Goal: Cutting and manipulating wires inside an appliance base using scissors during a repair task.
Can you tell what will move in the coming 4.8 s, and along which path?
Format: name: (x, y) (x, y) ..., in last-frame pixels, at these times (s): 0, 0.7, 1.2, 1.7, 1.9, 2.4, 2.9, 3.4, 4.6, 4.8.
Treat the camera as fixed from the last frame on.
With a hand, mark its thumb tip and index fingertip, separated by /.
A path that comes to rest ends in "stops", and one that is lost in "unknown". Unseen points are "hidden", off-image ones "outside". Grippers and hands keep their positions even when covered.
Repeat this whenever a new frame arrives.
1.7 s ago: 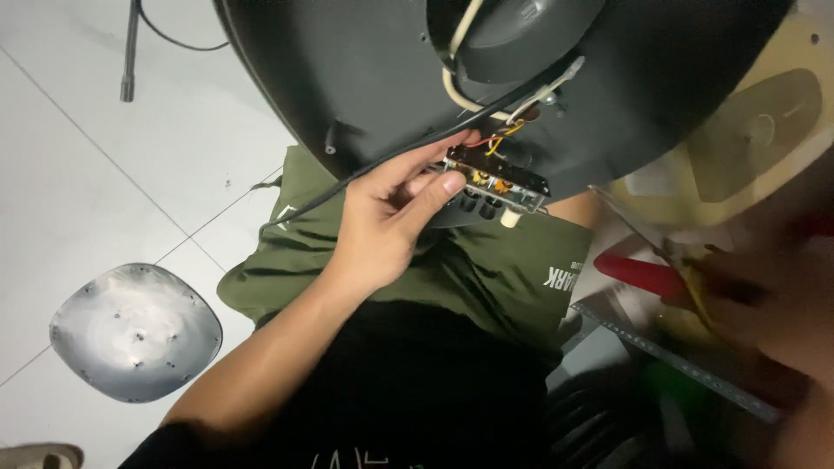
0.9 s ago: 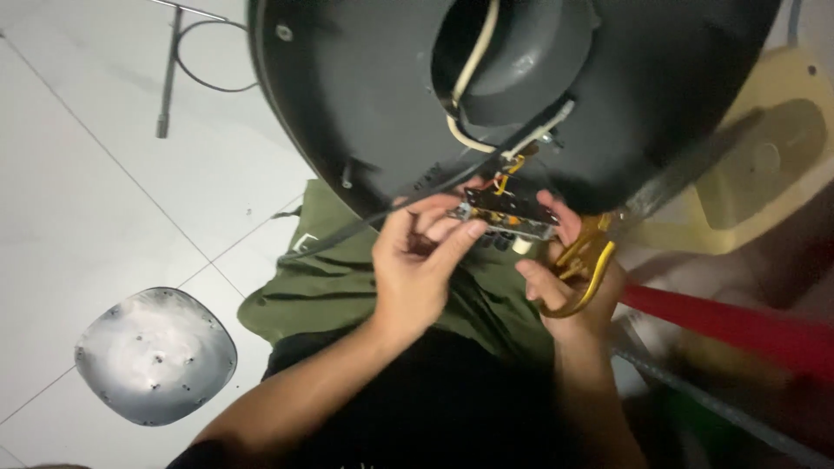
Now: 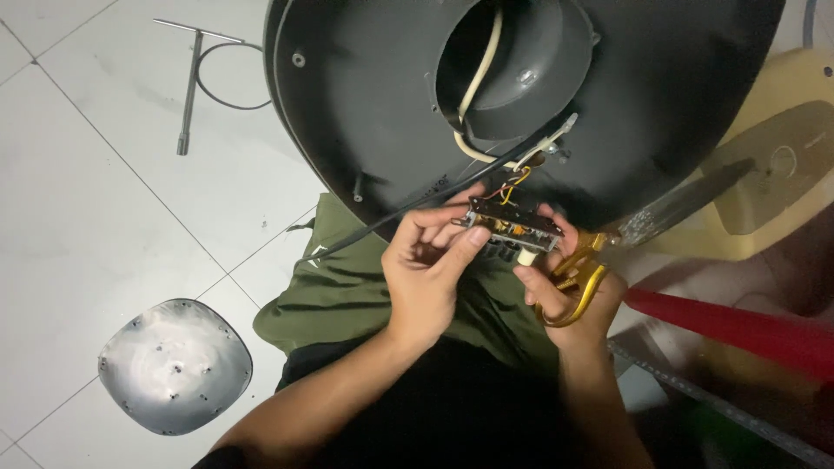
gold-handled scissors: (607, 240) (606, 244) (593, 246) (595, 246) (592, 250) (600, 258) (589, 269) (611, 270) (597, 251) (596, 250)
push-button switch assembly: (513, 228) (512, 227) (510, 225) (510, 227) (509, 228) (502, 226) (494, 224) (505, 232) stops
left hand: (484, 229)/(467, 211) (491, 259)/(472, 192) (499, 261)/(472, 197) (501, 261)/(474, 198) (499, 259)/(474, 197) (493, 254)/(468, 187) (500, 263)/(469, 185) (502, 270)/(472, 192) (505, 268)/(482, 194) (506, 267)/(487, 195)

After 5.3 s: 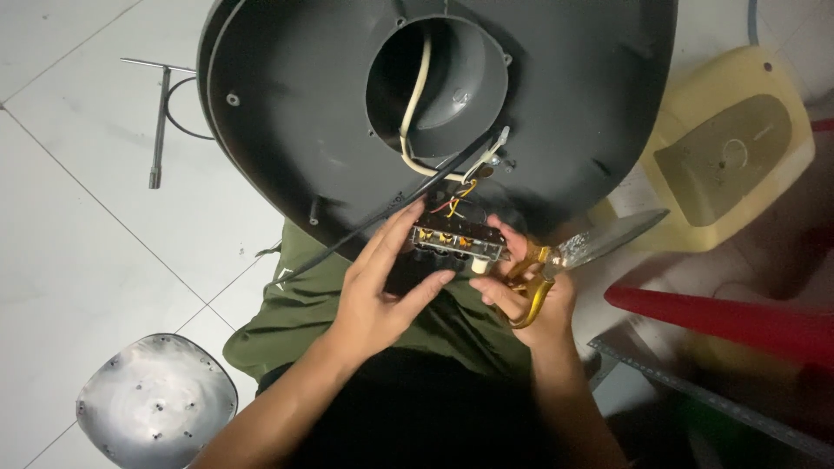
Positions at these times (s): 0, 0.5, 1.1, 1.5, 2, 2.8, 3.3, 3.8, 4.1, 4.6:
gold-handled scissors: (554, 259) (555, 240) (569, 212) (562, 215) (567, 226) outside outside hidden hidden hidden
push-button switch assembly: (457, 242) (463, 238) (471, 232) (472, 235) (470, 236) (448, 263) (438, 281) (429, 295) (469, 260) (474, 231)
dark gray plastic fan base: (437, 102) (437, 102) (437, 102) (437, 102) (437, 102) (437, 102) (437, 102) (437, 102) (427, 121) (399, 79)
left hand: (448, 273)/(420, 207) (438, 250)/(432, 210) (442, 243)/(435, 210) (442, 243)/(438, 212) (442, 248)/(427, 206) (426, 275)/(415, 247) unknown
right hand: (477, 284)/(507, 230) (487, 265)/(506, 216) (500, 253)/(516, 217) (497, 261)/(515, 220) (496, 262)/(511, 218) outside (826, 343)/outside (732, 335)/(759, 305) (602, 214)/(609, 196) (616, 156)/(601, 132)

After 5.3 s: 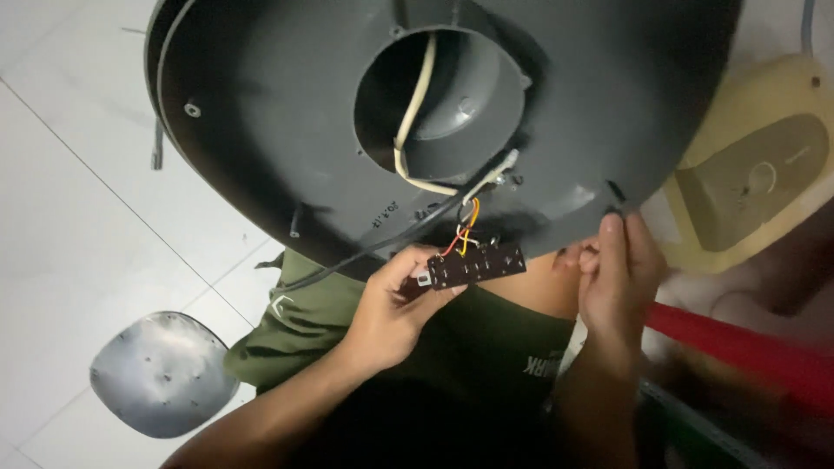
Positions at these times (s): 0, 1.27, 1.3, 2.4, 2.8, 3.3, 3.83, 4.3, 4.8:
push-button switch assembly: (474, 266) (472, 262) (472, 262) (479, 257) (498, 253) (491, 260) (482, 261) (488, 262) (479, 243)
left hand: (462, 286)/(455, 273) (457, 281)/(459, 264) (456, 281)/(456, 262) (428, 267)/(450, 227) (438, 246)/(465, 235) (440, 239)/(458, 240) (429, 247)/(451, 251) (424, 267)/(456, 240) (417, 246)/(446, 273)
right hand: (608, 220)/(588, 238) (499, 279)/(500, 243) (500, 280)/(499, 242) (515, 268)/(509, 235) (539, 255)/(533, 221) (526, 258)/(519, 231) (520, 259)/(525, 221) (539, 251)/(526, 233) (532, 215)/(529, 243)

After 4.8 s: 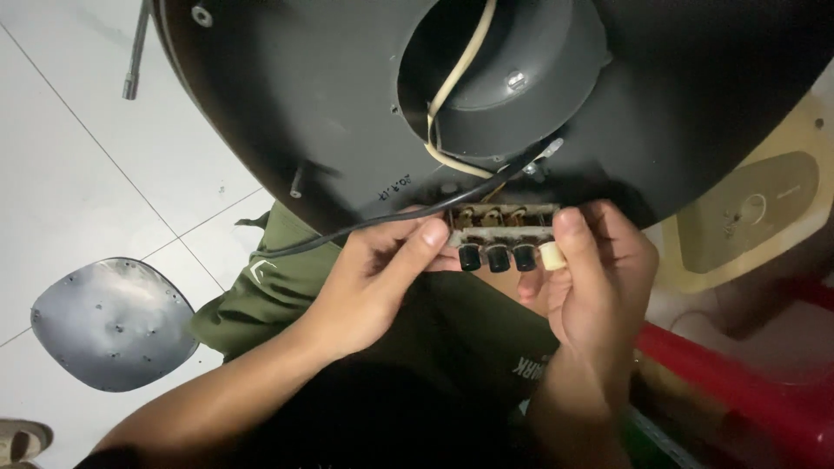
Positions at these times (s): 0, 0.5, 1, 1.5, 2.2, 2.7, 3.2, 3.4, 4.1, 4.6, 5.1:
push-button switch assembly: (503, 234) (489, 254) (482, 255) (485, 255) (479, 260) (484, 258) (484, 262) (498, 251) (507, 253) (480, 264) (477, 263)
left hand: (440, 229)/(463, 262) (469, 290)/(445, 221) (463, 287)/(443, 220) (464, 285)/(448, 223) (458, 308)/(447, 214) (458, 305)/(454, 219) (457, 300)/(457, 219) (469, 301)/(452, 210) (461, 291)/(476, 233) (412, 301)/(440, 244) (414, 289)/(438, 246)
right hand: (562, 213)/(551, 242) (533, 260)/(531, 236) (527, 263)/(532, 240) (530, 267)/(535, 241) (489, 310)/(542, 256) (487, 303)/(541, 245) (490, 306)/(524, 239) (506, 290)/(545, 232) (550, 272)/(546, 218) (500, 273)/(523, 226) (499, 271)/(520, 237)

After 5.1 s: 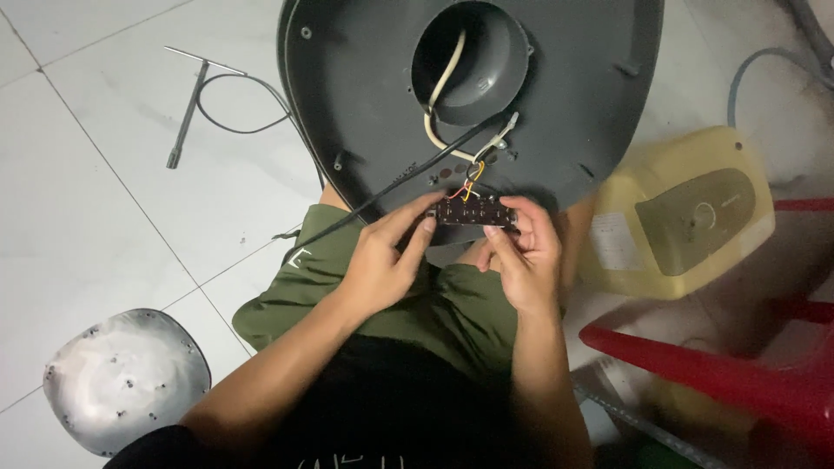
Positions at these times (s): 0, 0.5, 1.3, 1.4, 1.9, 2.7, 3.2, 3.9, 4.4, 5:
left hand: (428, 218)/(443, 190) (444, 227)/(439, 185) (445, 214)/(446, 175) (446, 214)/(445, 173) (447, 207)/(448, 187) (451, 201)/(452, 181) (446, 203)/(449, 182) (463, 174)/(472, 168) (464, 168)/(475, 171) (464, 195)/(463, 177)
right hand: (490, 228)/(503, 199) (489, 228)/(502, 205) (488, 226)/(504, 190) (488, 225)/(504, 190) (482, 229)/(499, 199) (485, 238)/(504, 211) (482, 248)/(500, 221) (482, 237)/(497, 213) (489, 230)/(498, 208) (486, 221)/(496, 203)

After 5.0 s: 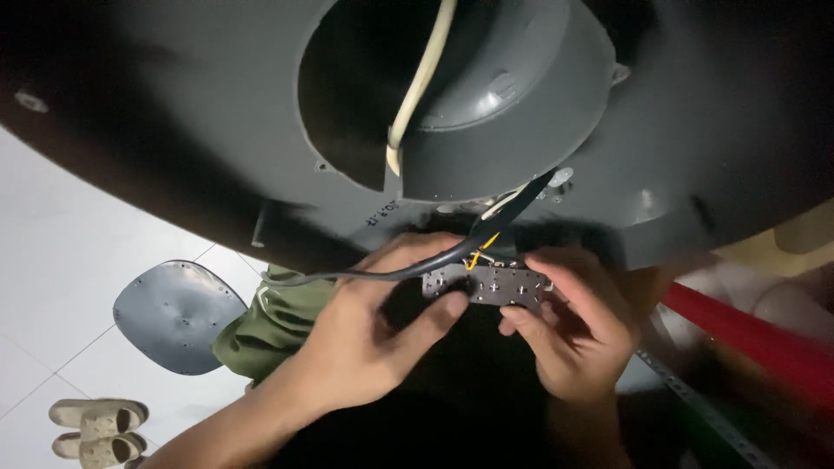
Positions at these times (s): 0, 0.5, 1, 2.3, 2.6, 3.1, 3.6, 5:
left hand: (459, 301)/(465, 249) (475, 279)/(470, 249) (477, 285)/(468, 247) (381, 282)/(394, 271) (408, 305)/(421, 252) (435, 324)/(430, 268) (437, 336)/(430, 279) unknown
right hand: (504, 299)/(525, 264) (494, 299)/(525, 263) (493, 298)/(526, 263) (502, 305)/(528, 264) (505, 305)/(527, 260) (513, 298)/(527, 249) (523, 301)/(529, 246) unknown

